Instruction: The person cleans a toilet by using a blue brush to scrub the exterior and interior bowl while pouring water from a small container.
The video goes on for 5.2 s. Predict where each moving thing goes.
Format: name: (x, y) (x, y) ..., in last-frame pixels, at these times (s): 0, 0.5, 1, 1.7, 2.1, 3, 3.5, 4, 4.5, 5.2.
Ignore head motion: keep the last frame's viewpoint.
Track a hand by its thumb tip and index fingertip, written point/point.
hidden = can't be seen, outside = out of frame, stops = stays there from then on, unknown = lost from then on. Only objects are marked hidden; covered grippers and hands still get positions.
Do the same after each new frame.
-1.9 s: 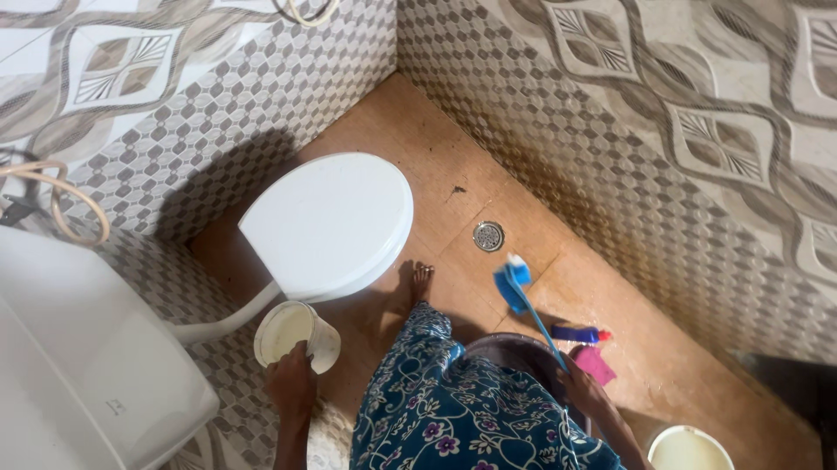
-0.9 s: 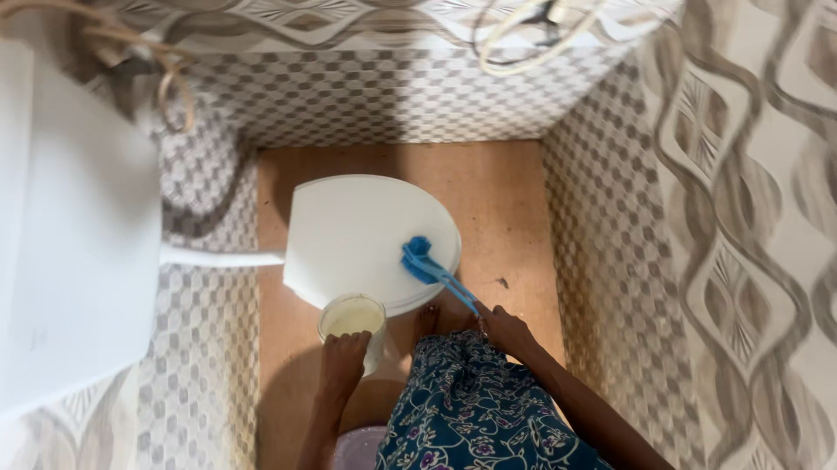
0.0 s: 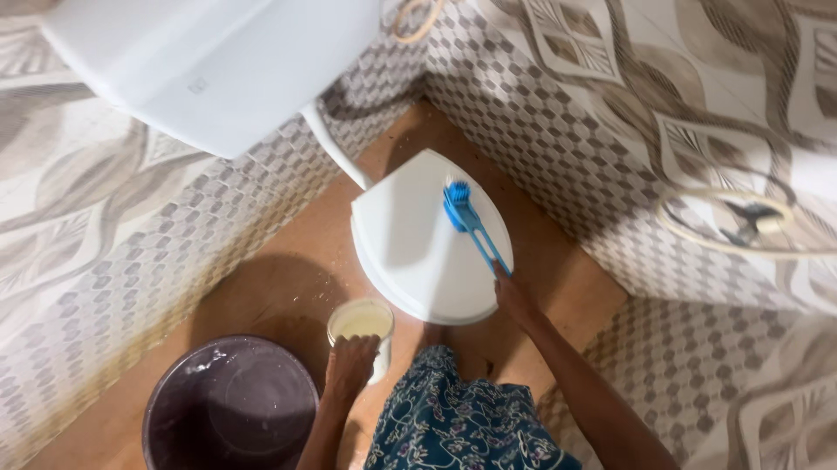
blue toilet brush: (483, 240) (450, 269) (441, 238) (460, 279) (381, 247) (381, 273) (470, 328) (495, 309) (516, 294) (483, 262)
small white plastic mug: (361, 333) (392, 303) (359, 378) (415, 342) (397, 410) outside (409, 426) (434, 350) (414, 424) (447, 424)
left hand: (378, 352)/(374, 347) (407, 324)/(407, 313) (391, 386)/(384, 383) (435, 345)/(434, 346) (429, 418)/(419, 409) outside (434, 433)/(429, 427) (457, 353)/(454, 346) (434, 422)/(430, 417) (471, 427)/(468, 424)
right hand: (495, 286)/(493, 263) (493, 298)/(478, 280) (481, 258)/(464, 239) (495, 269)/(471, 266) (412, 246)/(392, 249) (401, 264)/(388, 269) (512, 317)/(484, 320) (527, 319)/(515, 313) (558, 320)/(537, 299) (534, 279)/(510, 269)

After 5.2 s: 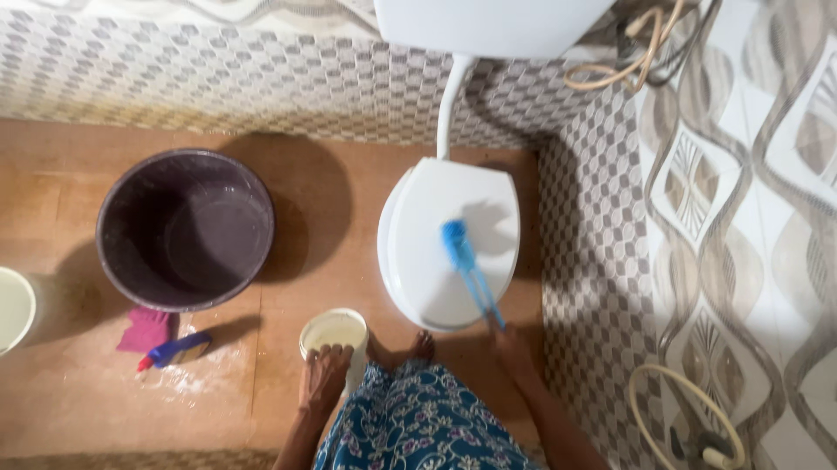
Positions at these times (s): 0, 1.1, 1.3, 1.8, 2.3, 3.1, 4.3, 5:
blue toilet brush: (477, 283) (536, 263) (570, 201) (662, 93) (526, 45) (494, 290) (488, 208) (484, 321)
small white plastic mug: (335, 342) (430, 246) (461, 172) outside (352, 135) (426, 238) (331, 284) (392, 291)
left hand: (346, 363)/(346, 358) (445, 253)/(454, 241) (488, 166)/(493, 160) outside (380, 116)/(378, 95) (450, 245)/(452, 241) (346, 299)/(343, 278) (423, 310)/(428, 305)
right hand: (494, 332)/(488, 308) (542, 290)/(554, 268) (566, 248)/(583, 225) (636, 135)/(658, 114) (520, 139)/(541, 100) (503, 332)/(501, 303) (496, 241)/(495, 224) (500, 356)/(495, 334)

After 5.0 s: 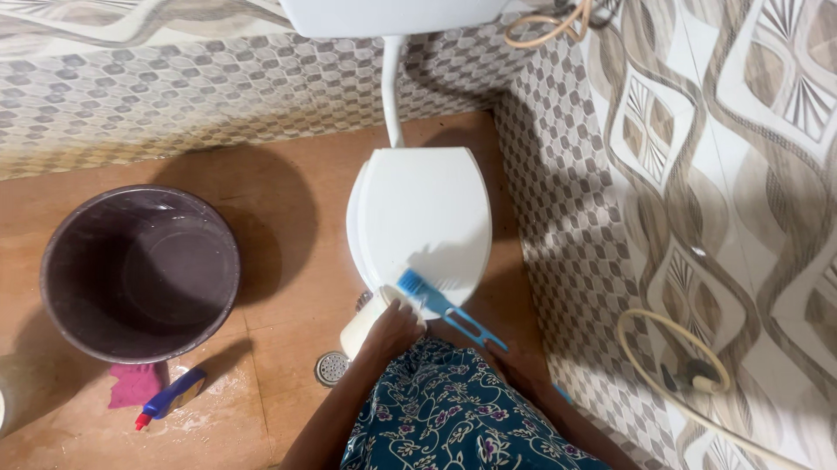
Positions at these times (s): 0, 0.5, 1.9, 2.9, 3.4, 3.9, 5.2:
blue toilet brush: (471, 326) (510, 260) (467, 233) (452, 298) (411, 286) (381, 232) (470, 347)
small white plastic mug: (375, 322) (381, 310) (372, 320) (338, 371) (343, 342) (304, 377) (252, 425)
left hand: (410, 333)/(413, 326) (387, 335)/(399, 324) (381, 340)/(388, 329) (354, 384)/(358, 368) (381, 334)/(378, 337) (326, 396)/(328, 374) (276, 436)/(275, 419)
right hand: (493, 357)/(483, 337) (518, 305)/(522, 281) (474, 271)/(477, 249) (483, 327)/(468, 310) (447, 298)/(437, 291) (401, 250)/(392, 236) (504, 360)/(483, 351)

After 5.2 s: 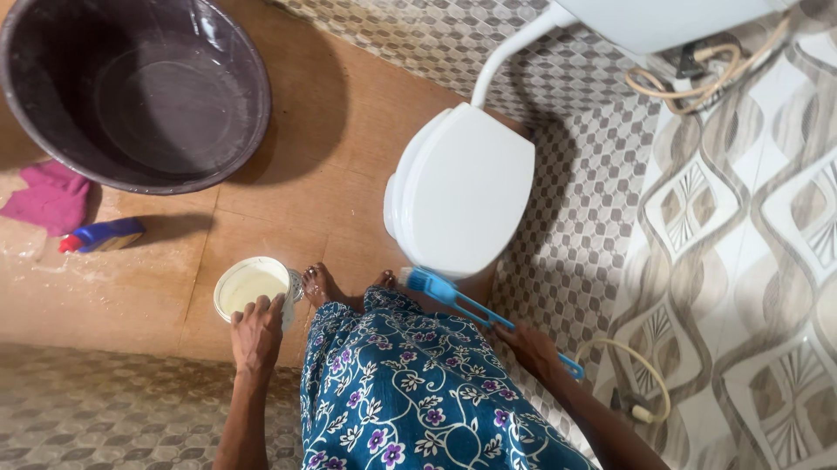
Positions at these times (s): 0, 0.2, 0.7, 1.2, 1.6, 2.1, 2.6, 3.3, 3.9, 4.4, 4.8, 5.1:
blue toilet brush: (484, 315) (511, 334) (512, 362) (509, 354) (552, 319) (589, 213) (547, 315) (572, 235) (552, 298) (546, 284) (536, 288) (547, 250)
small white plastic mug: (255, 292) (268, 275) (389, 275) (468, 286) (507, 253) (426, 283) (409, 286) (392, 295) (395, 298) (401, 297) (383, 300) (373, 297)
left hand: (276, 314)/(281, 297) (285, 300)/(294, 282) (379, 300)/(406, 291) (503, 313)/(494, 314) (538, 273)/(535, 274) (447, 298)/(451, 282) (433, 294)/(434, 274) (416, 307)/(417, 285) (417, 308)/(419, 287) (424, 305)/(423, 287) (408, 307)/(407, 286) (398, 305)/(396, 286)
right hand: (513, 339)/(495, 323) (527, 356)/(515, 337) (518, 376)/(513, 369) (515, 372)/(504, 364) (551, 329)/(542, 325) (582, 232)/(587, 223) (544, 336)/(546, 324) (566, 253)/(571, 242) (541, 316)/(549, 301) (535, 308)/(542, 295) (522, 315)/(536, 296) (533, 276)/(544, 259)

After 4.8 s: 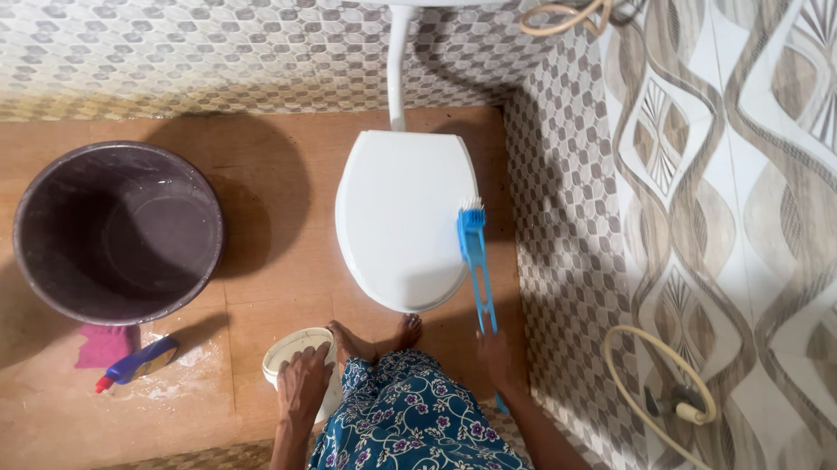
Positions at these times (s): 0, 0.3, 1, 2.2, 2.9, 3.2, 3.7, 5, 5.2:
blue toilet brush: (483, 295) (481, 253) (478, 200) (493, 276) (467, 332) (396, 373) (399, 328) (436, 237) (414, 291)
small white plastic mug: (302, 367) (295, 366) (293, 370) (299, 343) (274, 363) (250, 382) (229, 413) (226, 408) (228, 402)
left hand: (331, 365)/(326, 345) (324, 365)/(319, 347) (321, 366)/(315, 347) (325, 361)/(324, 340) (301, 379)/(301, 358) (279, 392)/(276, 371) (258, 416)/(251, 396) (254, 411)/(247, 391) (256, 408)/(248, 387)
right hand: (476, 328)/(486, 304) (475, 284)/(482, 263) (479, 226)/(484, 210) (486, 296)/(494, 286) (458, 341)/(460, 342) (396, 362)/(394, 369) (425, 335)/(407, 327) (446, 271)/(446, 248) (439, 318)/(428, 294)

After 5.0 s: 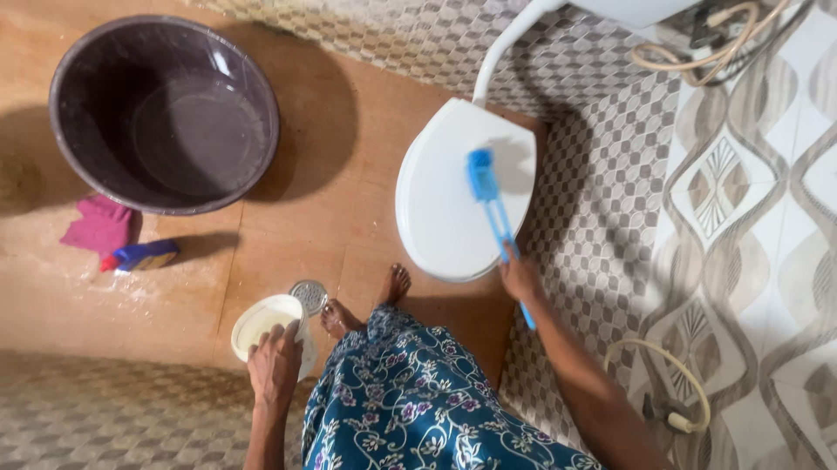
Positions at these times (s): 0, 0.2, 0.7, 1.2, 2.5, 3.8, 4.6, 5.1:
blue toilet brush: (500, 228) (468, 272) (495, 196) (495, 197) (507, 190) (494, 252) (485, 315) (518, 317)
small white plastic mug: (272, 334) (276, 329) (289, 317) (296, 309) (307, 314) (347, 290) (349, 297) (344, 297)
left hand: (298, 344)/(296, 323) (302, 342)/(298, 320) (316, 333)/(311, 309) (323, 326)/(319, 304) (330, 331)/(328, 309) (365, 323)/(363, 304) (355, 328)/(362, 310) (348, 328)/(357, 311)
right hand: (501, 262)/(505, 241) (485, 304)/(481, 279) (495, 230)/(502, 208) (507, 236)/(508, 215) (514, 233)/(517, 210) (505, 294)/(510, 270) (487, 360)/(493, 333) (501, 347)/(520, 326)

